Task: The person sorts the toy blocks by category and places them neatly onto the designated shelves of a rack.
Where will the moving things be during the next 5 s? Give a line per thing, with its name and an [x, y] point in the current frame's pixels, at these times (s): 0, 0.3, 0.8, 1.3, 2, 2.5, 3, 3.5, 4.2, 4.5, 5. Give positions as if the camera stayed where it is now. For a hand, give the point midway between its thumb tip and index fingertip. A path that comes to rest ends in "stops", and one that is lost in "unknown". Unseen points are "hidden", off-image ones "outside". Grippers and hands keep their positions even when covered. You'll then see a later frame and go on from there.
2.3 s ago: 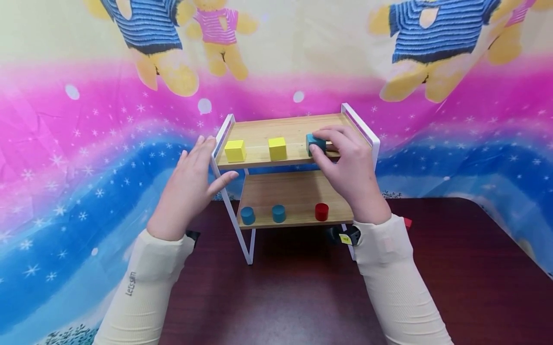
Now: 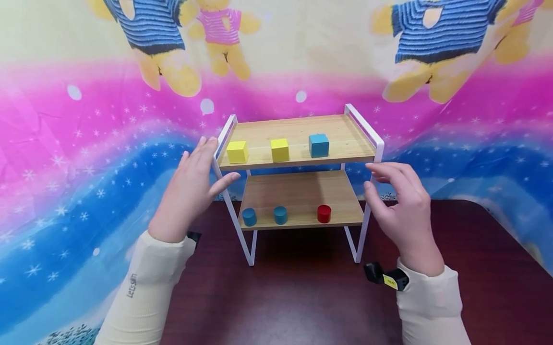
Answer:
right hand: [371, 173] [385, 179] [396, 185] [401, 189] [414, 198] [419, 211] [419, 212] [413, 219] unknown

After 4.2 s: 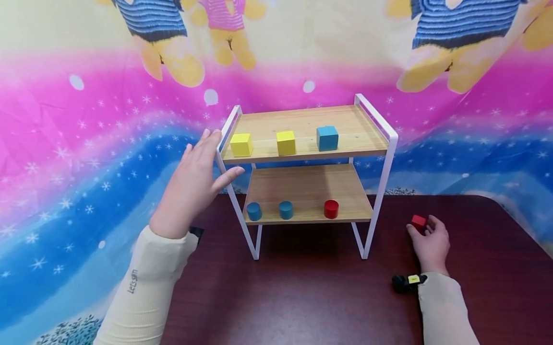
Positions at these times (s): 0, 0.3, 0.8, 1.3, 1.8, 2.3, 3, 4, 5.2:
red cube: [419, 224] [419, 224] [421, 225] [419, 226] [416, 225] [414, 226] [413, 227] [417, 223] [417, 210]

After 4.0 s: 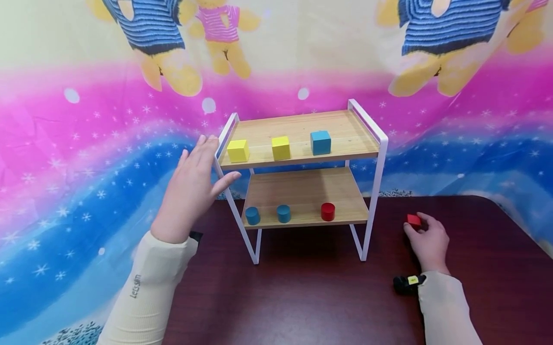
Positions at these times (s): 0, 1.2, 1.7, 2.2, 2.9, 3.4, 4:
red cube: [414, 221] [413, 209] [416, 203] [417, 200] [418, 198] stops
right hand: [418, 218] [417, 204] [419, 199] [419, 197] [419, 195] stops

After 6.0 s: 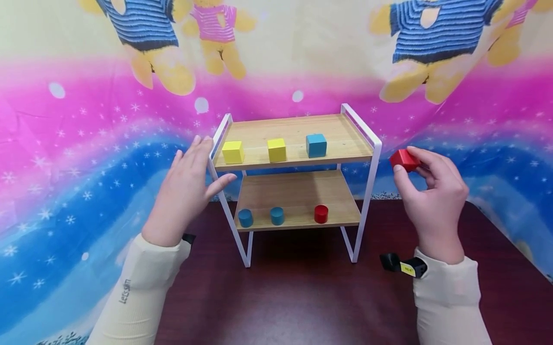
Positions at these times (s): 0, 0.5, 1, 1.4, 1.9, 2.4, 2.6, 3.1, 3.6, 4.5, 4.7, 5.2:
red cube: [404, 161] [408, 150] [401, 142] [389, 138] [367, 139] [359, 135] [356, 134] [352, 136] [349, 139] stops
right hand: [406, 156] [409, 145] [402, 137] [391, 134] [368, 135] [357, 129] [354, 130] [349, 133] [346, 138] [345, 143] [345, 142] [349, 135]

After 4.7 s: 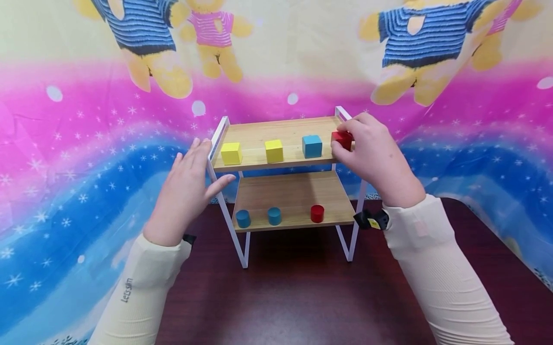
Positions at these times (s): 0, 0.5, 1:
right hand: [338, 141] [342, 135] [370, 131]

